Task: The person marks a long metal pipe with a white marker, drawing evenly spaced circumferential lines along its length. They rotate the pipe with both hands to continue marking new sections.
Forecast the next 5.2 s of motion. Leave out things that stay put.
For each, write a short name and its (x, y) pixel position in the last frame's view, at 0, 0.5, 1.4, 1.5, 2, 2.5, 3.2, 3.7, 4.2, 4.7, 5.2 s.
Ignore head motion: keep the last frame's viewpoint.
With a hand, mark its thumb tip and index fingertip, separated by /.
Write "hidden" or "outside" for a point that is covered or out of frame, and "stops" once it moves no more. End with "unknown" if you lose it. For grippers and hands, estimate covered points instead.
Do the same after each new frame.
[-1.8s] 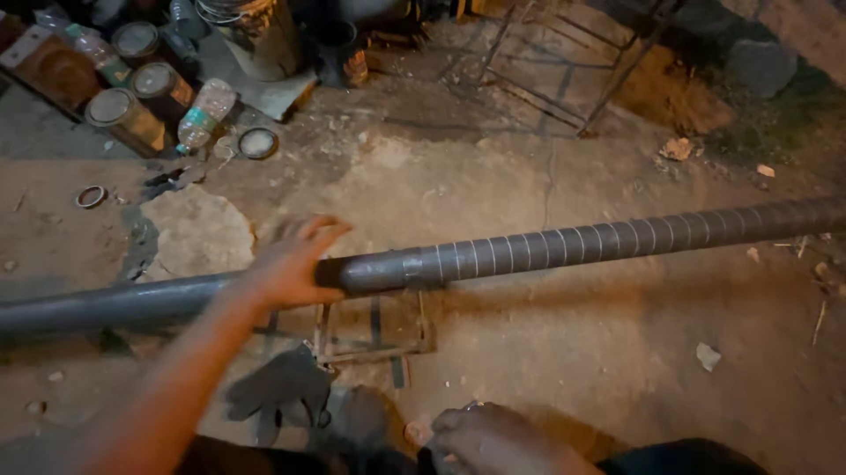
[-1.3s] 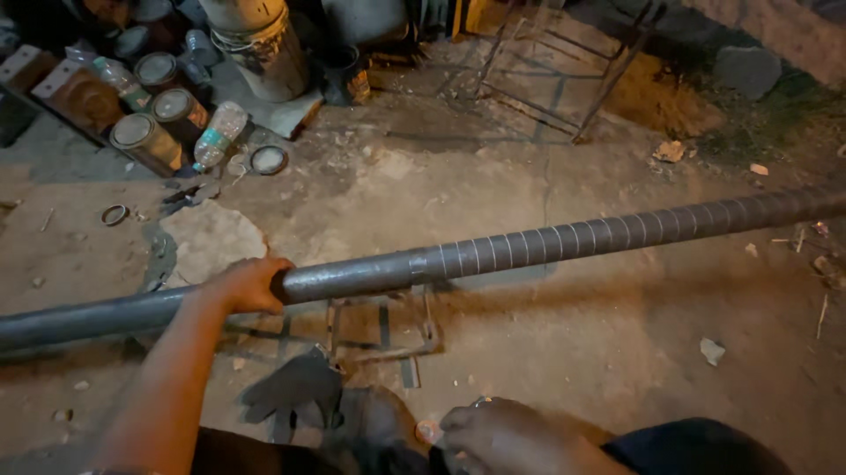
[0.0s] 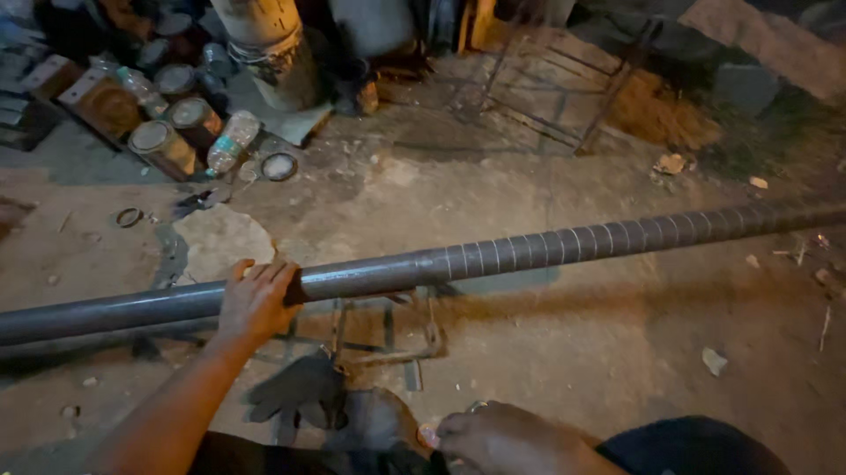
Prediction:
small white chalk marker: hidden hidden hidden hidden hidden hidden hidden hidden hidden (443, 270) (444, 253)
left hand: (299, 310)/(296, 266) (295, 311)/(293, 275) (432, 283)/(426, 228) (434, 280)/(429, 234) (432, 277)/(424, 235) (425, 279)/(419, 237) (419, 282)/(414, 241) (422, 282)/(414, 242) (414, 247)/(409, 225) (419, 282)/(414, 242) (414, 286)/(412, 246)
right hand: (458, 463)/(449, 453) (462, 461)/(449, 451) (471, 436)/(461, 434) (479, 433)/(471, 431) (477, 429)/(470, 425) (476, 441)/(467, 437) (469, 435)/(462, 428) (459, 438)/(459, 432) (461, 437)/(456, 427) (448, 271)/(446, 260) (448, 255)/(447, 245)

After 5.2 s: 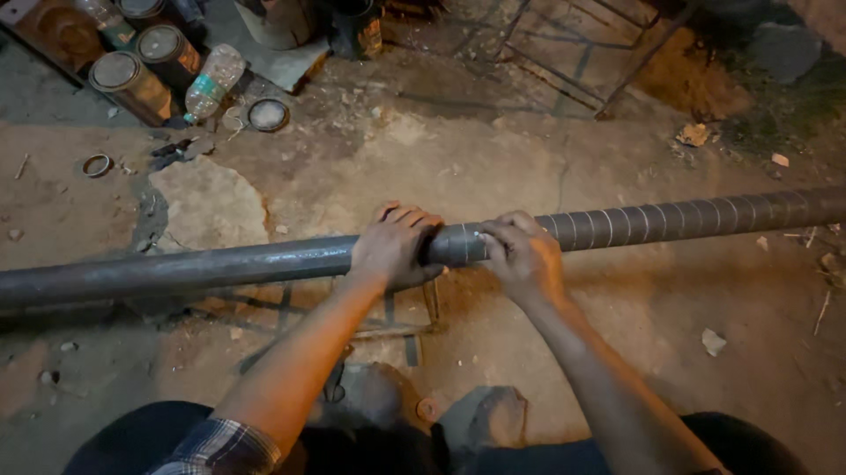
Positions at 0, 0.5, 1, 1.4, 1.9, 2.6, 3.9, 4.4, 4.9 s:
small white chalk marker: (480, 236) (491, 223) (546, 212) (583, 210) (568, 211) (542, 221) (553, 219) (574, 223) (541, 234)
left hand: (439, 273)/(437, 224) (442, 277)/(436, 226) (455, 272)/(450, 219) (315, 291)/(326, 229) (315, 276)/(318, 242) (312, 268)/(316, 243) (325, 295)/(328, 231) (364, 292)/(367, 212) (358, 296)/(358, 233)
right hand: (485, 239)/(485, 227) (493, 225)/(496, 217) (554, 211)/(558, 203) (591, 209)/(595, 202) (579, 212)/(581, 206) (551, 223)/(554, 214) (563, 223)/(569, 212) (584, 224)/(589, 216) (553, 235)/(556, 225)

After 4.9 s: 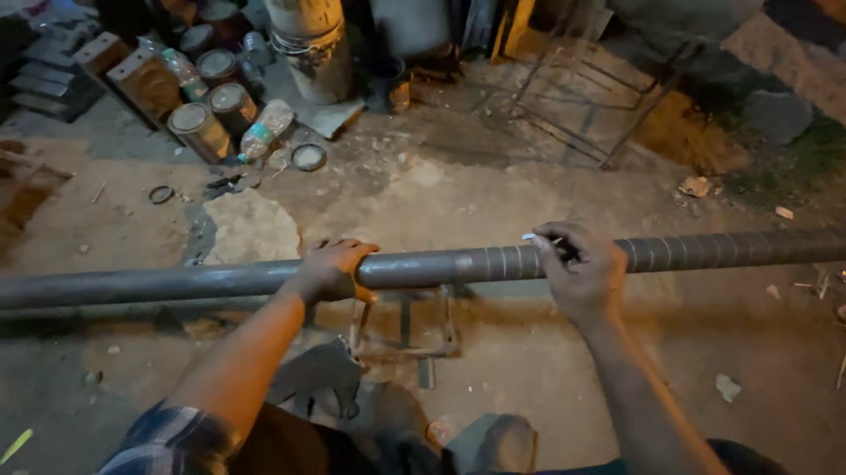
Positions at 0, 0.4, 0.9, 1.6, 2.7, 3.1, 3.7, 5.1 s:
small white chalk marker: (529, 236) (538, 235) (656, 378) outside (587, 463) (634, 457) (668, 448) (594, 329)
left hand: (372, 302)/(376, 248) (356, 313)/(363, 254) (372, 392)/(379, 355) outside outside outside outside outside
right hand: (539, 238)/(541, 229) (554, 242)/(558, 235) (681, 390)/(686, 379) outside (591, 474)/(593, 442) (641, 463)/(640, 435) (689, 456)/(682, 432) (595, 331)/(597, 321)

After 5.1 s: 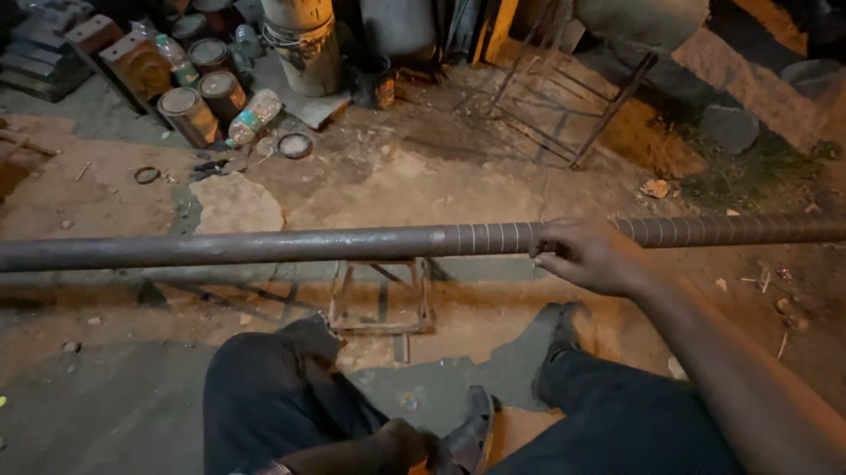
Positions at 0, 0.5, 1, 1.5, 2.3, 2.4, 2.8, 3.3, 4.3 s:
left hand: (426, 463)/(429, 450) (426, 457)/(429, 446) (427, 456)/(429, 445) (428, 455)/(431, 446) (433, 454)/(436, 448) (433, 453)/(437, 447) (431, 445)/(435, 442) (430, 449)/(430, 441) (435, 462)/(428, 446)
right hand: (538, 262)/(540, 255) (531, 256)/(531, 242) (535, 260)/(535, 246) (541, 261)/(541, 248) (542, 258)/(541, 241) (541, 259)/(542, 243) (544, 260)/(543, 243) (543, 251)/(541, 234) (539, 254)/(540, 241)

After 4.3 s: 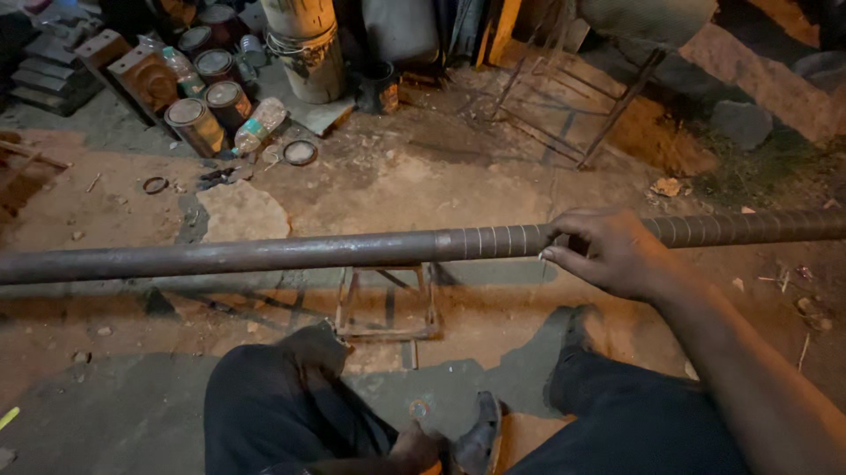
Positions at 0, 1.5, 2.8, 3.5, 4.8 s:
small white chalk marker: (542, 255) (559, 253) (519, 224) (516, 228) hidden
left hand: (443, 474)/(436, 457) (407, 289)/(386, 227) (395, 284)/(384, 228) (401, 287)/(383, 227) (452, 257)/(447, 219)
right hand: (548, 258)/(548, 244) (565, 254)/(562, 238) (525, 222)/(518, 211) (522, 228)/(517, 216) (503, 195)/(498, 186)

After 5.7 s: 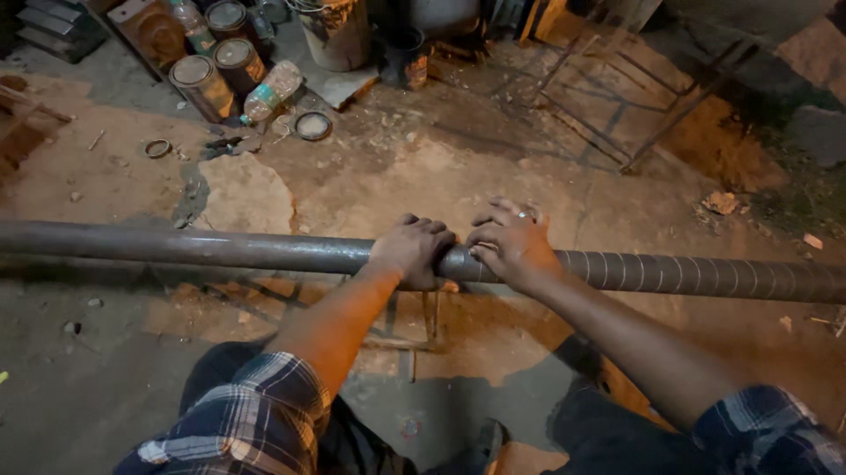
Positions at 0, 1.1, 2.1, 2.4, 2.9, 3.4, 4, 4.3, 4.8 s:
long dark metal pipe: (457, 263) (458, 266) (448, 264) (451, 265) (451, 269) (443, 270) (447, 275) stops
left hand: (455, 292)/(452, 243) (455, 291)/(452, 242) (445, 294)/(446, 244) (449, 292)/(449, 245) (443, 294)/(447, 248) (434, 296)/(442, 250) (442, 301)/(443, 254) stops
right hand: (477, 252)/(475, 243) (474, 253)/(472, 243) (473, 260)/(469, 248) (479, 262)/(475, 251) (476, 267)/(473, 258) (470, 265)/(466, 255) (462, 269)/(458, 258) stops

